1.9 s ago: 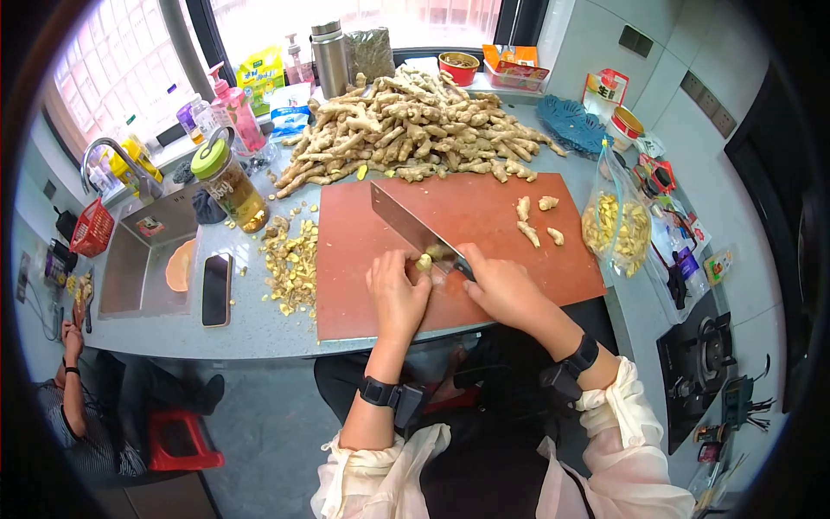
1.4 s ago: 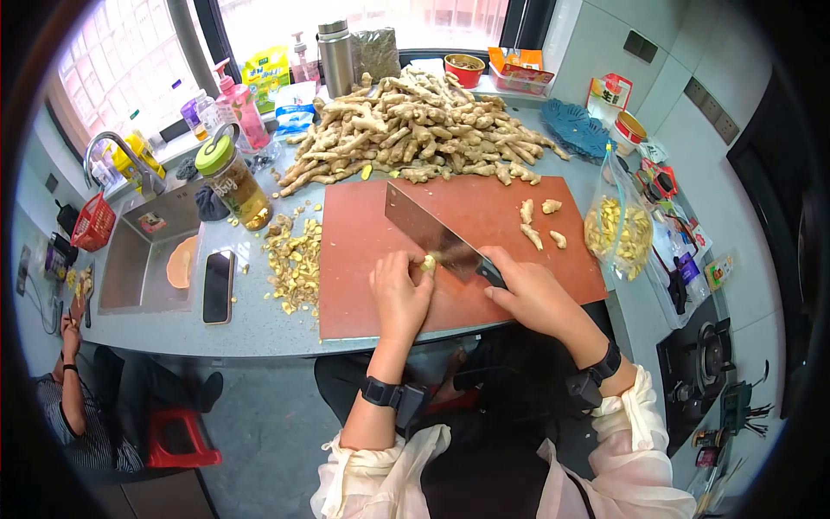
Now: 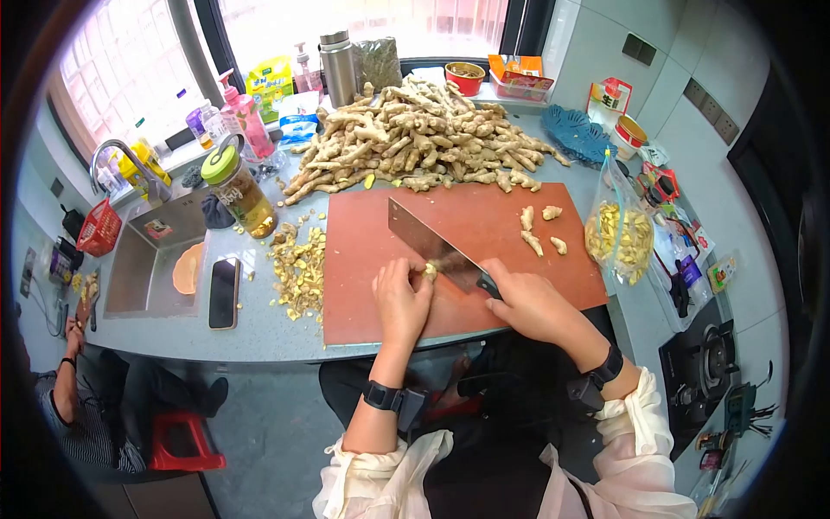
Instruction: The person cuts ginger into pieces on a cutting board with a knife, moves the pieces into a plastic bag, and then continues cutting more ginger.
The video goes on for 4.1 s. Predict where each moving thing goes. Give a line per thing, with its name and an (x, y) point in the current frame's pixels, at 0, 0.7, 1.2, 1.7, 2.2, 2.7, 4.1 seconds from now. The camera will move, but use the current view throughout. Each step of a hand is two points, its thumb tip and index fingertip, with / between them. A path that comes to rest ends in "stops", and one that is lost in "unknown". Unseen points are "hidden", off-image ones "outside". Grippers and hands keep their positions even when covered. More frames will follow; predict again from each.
steel cleaver with black handle: (437, 249) (433, 249) (430, 256) (415, 259) (430, 254) (427, 259) (422, 256)
left hand: (431, 274)/(419, 273) (420, 288)/(412, 282) (422, 289)/(413, 285) stops
right hand: (493, 300)/(491, 272) (484, 300)/(481, 267) (488, 312)/(483, 275) (484, 306)/(478, 287) (490, 309)/(482, 272) (494, 311)/(485, 281) (482, 311)/(482, 284)

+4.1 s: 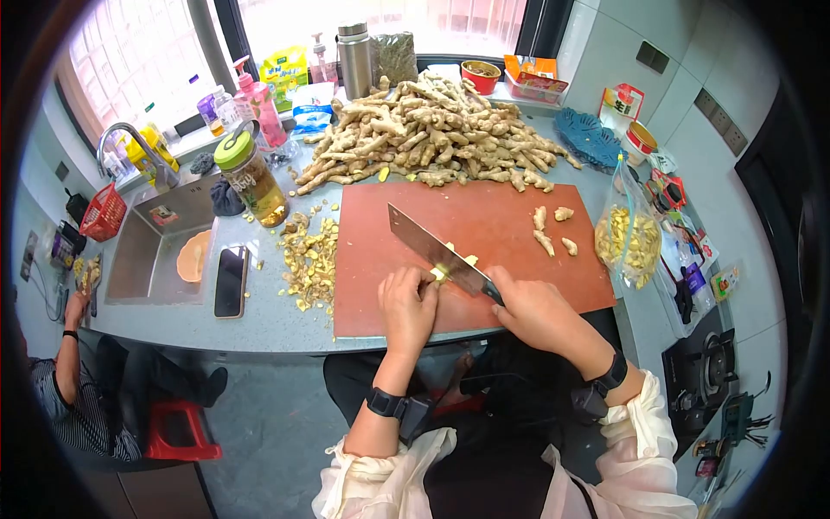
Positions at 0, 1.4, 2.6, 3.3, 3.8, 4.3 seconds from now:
steel cleaver with black handle: (438, 250) (438, 250) (437, 248) (438, 252) (437, 252) (418, 248)
right hand: (496, 308)/(497, 280) (503, 307)/(493, 270) (499, 305)/(494, 271) (499, 307)/(492, 272) (502, 308)/(494, 275) (482, 295)/(480, 279)

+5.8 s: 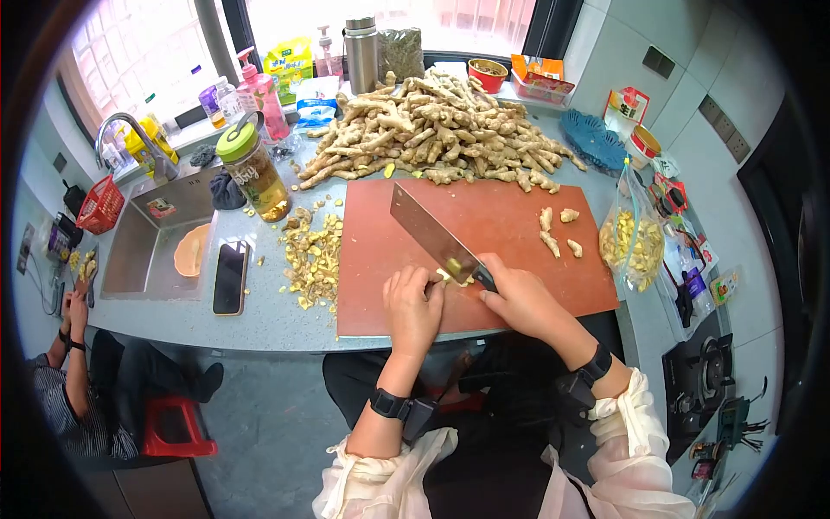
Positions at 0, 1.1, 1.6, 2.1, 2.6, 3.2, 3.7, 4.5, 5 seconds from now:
steel cleaver with black handle: (436, 234) (442, 249) (432, 248) (438, 248) (437, 252) (439, 243) (454, 239) (456, 241) (477, 245)
small yellow cut ginger piece: (442, 275) (443, 273) (443, 274) (443, 272) (443, 273) (442, 274) (443, 271) (415, 265) (442, 269)
left hand: (439, 284)/(434, 284) (440, 283)/(434, 283) (440, 284)/(435, 284) (440, 284)/(435, 283) (440, 284)/(435, 283) (442, 284)/(431, 278) (440, 282)/(435, 270) (423, 275)/(409, 263) (443, 276)/(436, 269)
right hand: (484, 292)/(482, 262) (506, 306)/(499, 274) (491, 300)/(491, 283) (504, 304)/(500, 276) (504, 304)/(502, 286) (492, 300)/(491, 268) (504, 301)/(501, 266) (505, 307)/(501, 270) (523, 309)/(521, 274)

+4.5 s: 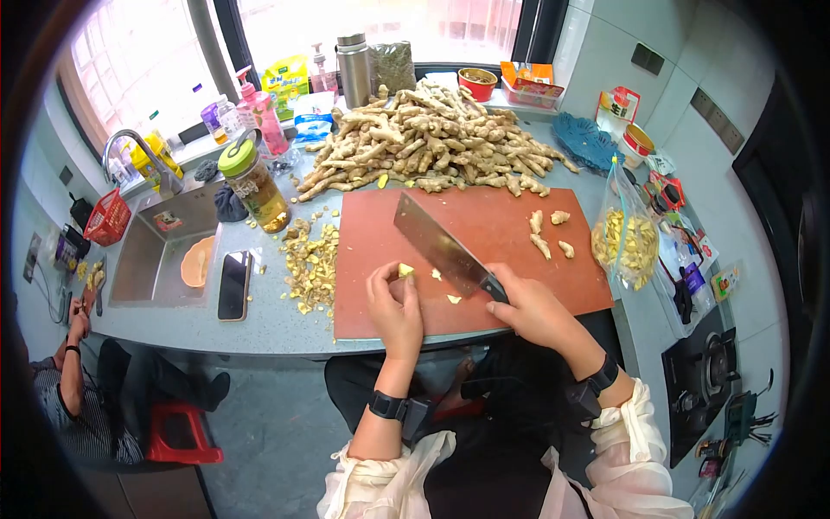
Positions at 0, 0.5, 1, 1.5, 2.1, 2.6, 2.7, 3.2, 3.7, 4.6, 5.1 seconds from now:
steel cleaver with black handle: (442, 245) (463, 248) (446, 250) (429, 252) (431, 241) (432, 244) (430, 246) (425, 238) (427, 241) (442, 252) (429, 241)
small yellow cut ginger piece: (405, 270) (432, 273) (434, 274) (432, 274) (434, 275) (434, 275) (434, 274) (435, 275) (442, 284) stops
left hand: (413, 279)/(400, 268) (433, 280)/(426, 273) (434, 280)/(427, 276) (432, 281)/(426, 276) (432, 282)/(426, 278) (434, 280)/(426, 277) (433, 281)/(425, 278) (432, 282)/(425, 279) (441, 287)/(435, 281) stops
right hand: (492, 308)/(486, 272) (510, 309)/(508, 275) (498, 306)/(493, 269) (490, 301)/(488, 285) (481, 292)/(478, 265) (486, 297)/(485, 269) (484, 297)/(485, 275) (476, 291)/(479, 275) (480, 293)/(480, 276) (495, 306)/(496, 281) (479, 297)/(480, 275)

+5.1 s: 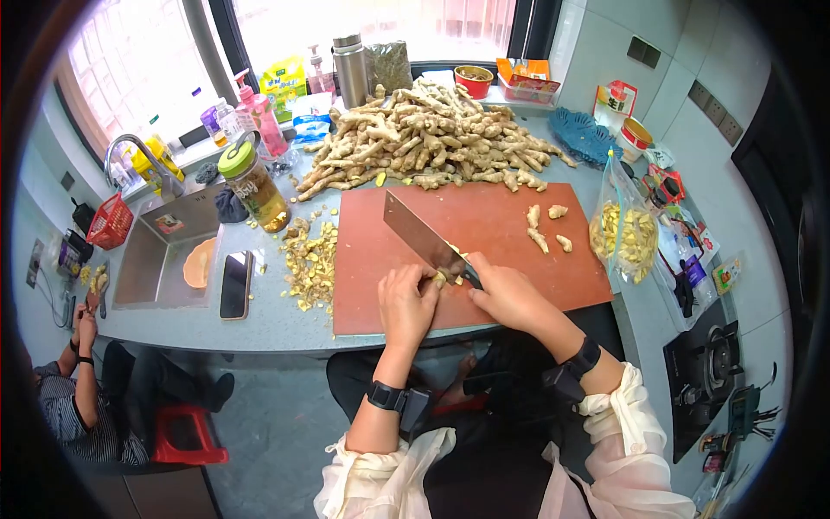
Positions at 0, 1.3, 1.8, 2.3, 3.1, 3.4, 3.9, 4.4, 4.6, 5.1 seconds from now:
steel cleaver with black handle: (425, 236) (425, 233) (427, 240) (440, 241) (416, 238) (435, 253) (454, 225) (509, 216) (508, 216) (516, 215)
small yellow cut ginger piece: (438, 278) (438, 279) (438, 280) (440, 278) (439, 279) (437, 279) (438, 279) (474, 256) hidden hidden
left hand: (437, 282)/(430, 279) (437, 281)/(430, 278) (437, 282)/(430, 278) (437, 282)/(429, 278) (437, 283)/(429, 280) (437, 282)/(430, 279) (436, 284)/(431, 278) (468, 263)/(465, 248) (454, 261)/(447, 244) (466, 276)/(456, 247)
right hand: (476, 291)/(477, 269) (475, 289)/(477, 269) (476, 297)/(480, 275) (490, 299)/(489, 267) (467, 293)/(470, 272) (485, 306)/(490, 284) (484, 287)/(484, 263) (518, 277)/(519, 257) (519, 280)/(519, 258) (526, 281)/(525, 256)

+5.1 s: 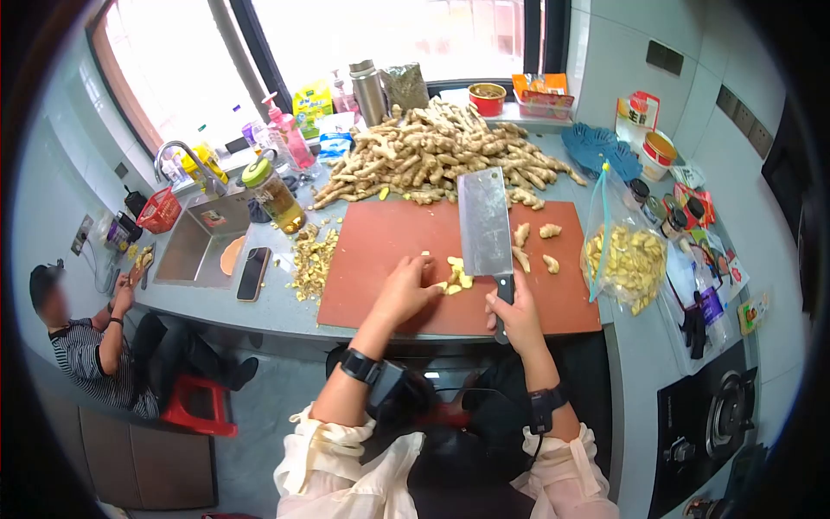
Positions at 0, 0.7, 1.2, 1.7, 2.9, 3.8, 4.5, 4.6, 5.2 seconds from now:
steel cleaver with black handle: (485, 231) (487, 230) (491, 229) (506, 231) (565, 233) (549, 234) (542, 237) (541, 238) (539, 243)
knobby unpeeled ginger piece: (521, 234) (521, 234) (521, 234) hidden (479, 214) (400, 279) stops
left hand: (437, 286)/(432, 259) (438, 225)/(457, 230) (437, 224)/(465, 240) (442, 221)/(461, 228) (480, 215)/(475, 204) (396, 288)/(396, 274) stops
right hand: (489, 297)/(494, 273) (495, 292)/(495, 279) (496, 290)/(497, 277) (505, 283)/(507, 265) (551, 285)/(558, 266) (539, 285)/(545, 270) (534, 285)/(539, 273) stops

